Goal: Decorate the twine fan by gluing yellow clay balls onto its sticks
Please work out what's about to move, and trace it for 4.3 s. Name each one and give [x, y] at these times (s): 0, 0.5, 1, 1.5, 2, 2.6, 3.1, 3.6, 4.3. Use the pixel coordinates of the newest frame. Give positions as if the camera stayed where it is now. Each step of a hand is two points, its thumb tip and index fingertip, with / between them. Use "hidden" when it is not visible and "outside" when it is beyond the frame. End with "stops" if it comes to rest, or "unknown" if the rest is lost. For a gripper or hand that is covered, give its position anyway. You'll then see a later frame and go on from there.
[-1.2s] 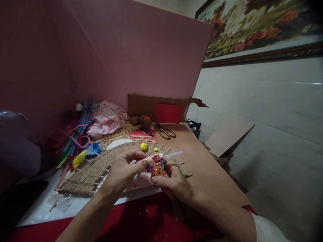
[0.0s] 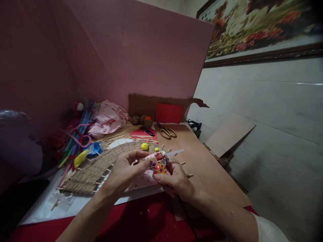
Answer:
left hand: [153, 160]/[152, 157] [152, 161]/[150, 157] [156, 163]/[149, 161] [153, 163]/[148, 162] [152, 162]/[150, 158] [151, 165]/[149, 158] [154, 162]/[152, 157] [150, 166]/[150, 158] [149, 168]/[151, 158]

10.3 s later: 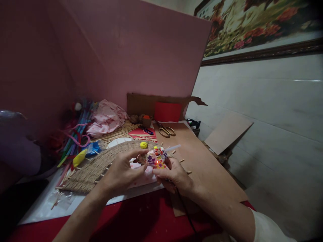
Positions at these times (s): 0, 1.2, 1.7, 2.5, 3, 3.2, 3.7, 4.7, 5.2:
floral-patterned hot glue gun: [157, 159] [157, 160] [157, 159] [160, 157] [166, 149] [167, 149] [167, 148] [164, 158] [163, 157]
left hand: [146, 164]/[150, 151] [148, 165]/[150, 156] [148, 159]/[151, 154] [152, 160]/[152, 162] [149, 159]/[152, 161] [149, 159]/[151, 164] [167, 186]/[174, 190] [156, 161]/[158, 171] [152, 162]/[155, 168]
right hand: [154, 171]/[157, 172] [152, 172]/[156, 174] [153, 171]/[157, 172] [154, 167]/[158, 166] [162, 157]/[162, 162] [163, 156]/[164, 162] [162, 155]/[164, 157] [159, 168]/[160, 165] [156, 166]/[158, 164]

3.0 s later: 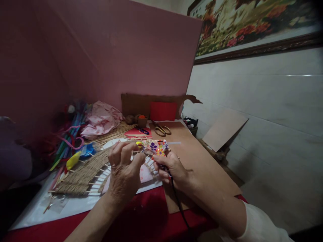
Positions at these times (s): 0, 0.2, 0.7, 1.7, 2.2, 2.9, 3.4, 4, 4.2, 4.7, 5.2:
floral-patterned hot glue gun: [158, 148] [159, 147] [160, 146] [157, 157] [155, 156] [163, 145] [162, 146] [156, 152] [155, 154] [154, 160] [157, 154]
left hand: [141, 158]/[144, 161] [140, 158]/[143, 163] [159, 185]/[166, 188] [148, 160]/[150, 170] [145, 162]/[148, 167] [154, 173]/[148, 192] [172, 225]/[167, 239] [139, 156]/[139, 155] [140, 157]/[139, 156] [138, 158]/[139, 160] [135, 158]/[136, 160]
right hand: [154, 156]/[155, 161] [155, 155]/[157, 160] [154, 154]/[156, 156] [152, 167]/[153, 164] [149, 165]/[151, 163] [156, 152]/[159, 158] [155, 153]/[158, 160] [150, 163]/[150, 151] [149, 165]/[148, 159] [150, 170]/[149, 162] [150, 165]/[151, 156]

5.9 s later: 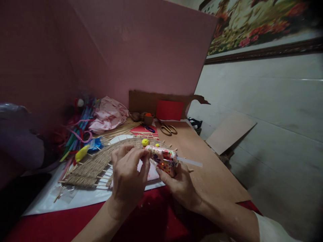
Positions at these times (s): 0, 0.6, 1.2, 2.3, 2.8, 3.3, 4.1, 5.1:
floral-patterned hot glue gun: [164, 158] [167, 149] [164, 155] [166, 150] [167, 148] [169, 146] [164, 159] [167, 151]
left hand: [147, 155]/[149, 156] [145, 153]/[147, 152] [147, 153]/[148, 154] [145, 153]/[148, 155] [154, 177]/[153, 198] [179, 208]/[181, 215] [147, 158]/[149, 157] [143, 158]/[149, 160]
right hand: [158, 168]/[154, 161] [161, 158]/[160, 155] [158, 166]/[155, 160] [159, 159]/[160, 156] [161, 156]/[162, 155] [162, 154]/[163, 151] [158, 169]/[156, 162] [160, 160]/[160, 152]

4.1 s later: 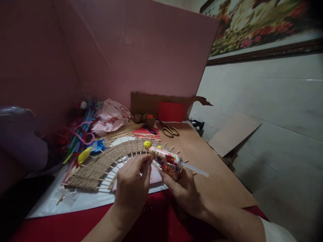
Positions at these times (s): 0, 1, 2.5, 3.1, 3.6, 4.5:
floral-patterned hot glue gun: [167, 161] [170, 154] [164, 161] [164, 159] [163, 159] [170, 154]
left hand: [150, 161]/[152, 160] [146, 161]/[152, 163] [148, 158]/[149, 160] [148, 156]/[148, 158] [147, 157]/[148, 158] [129, 148]/[130, 149]
right hand: [161, 172]/[159, 165] [163, 163]/[162, 155] [161, 172]/[160, 167] [158, 169]/[159, 165] [157, 170]/[158, 166] [162, 166]/[163, 160]

